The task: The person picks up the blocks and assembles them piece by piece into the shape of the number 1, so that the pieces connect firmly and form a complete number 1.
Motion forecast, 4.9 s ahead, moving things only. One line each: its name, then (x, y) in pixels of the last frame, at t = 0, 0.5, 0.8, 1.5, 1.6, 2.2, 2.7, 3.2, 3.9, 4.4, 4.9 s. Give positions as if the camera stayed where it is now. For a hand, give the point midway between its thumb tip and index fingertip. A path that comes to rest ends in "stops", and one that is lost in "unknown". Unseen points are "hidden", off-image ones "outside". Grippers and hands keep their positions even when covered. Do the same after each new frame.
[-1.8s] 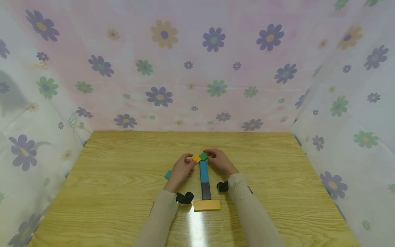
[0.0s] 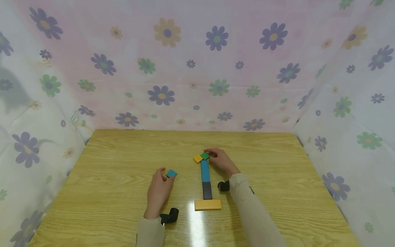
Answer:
small blue square block: (172, 174) (172, 173) (171, 173) (174, 175) (175, 175) (180, 171) (186, 167) (189, 164) (193, 163) stops
left hand: (171, 173) (172, 173) (172, 173) (179, 176) (179, 175) (185, 172) (190, 168) (194, 166) (197, 164) stops

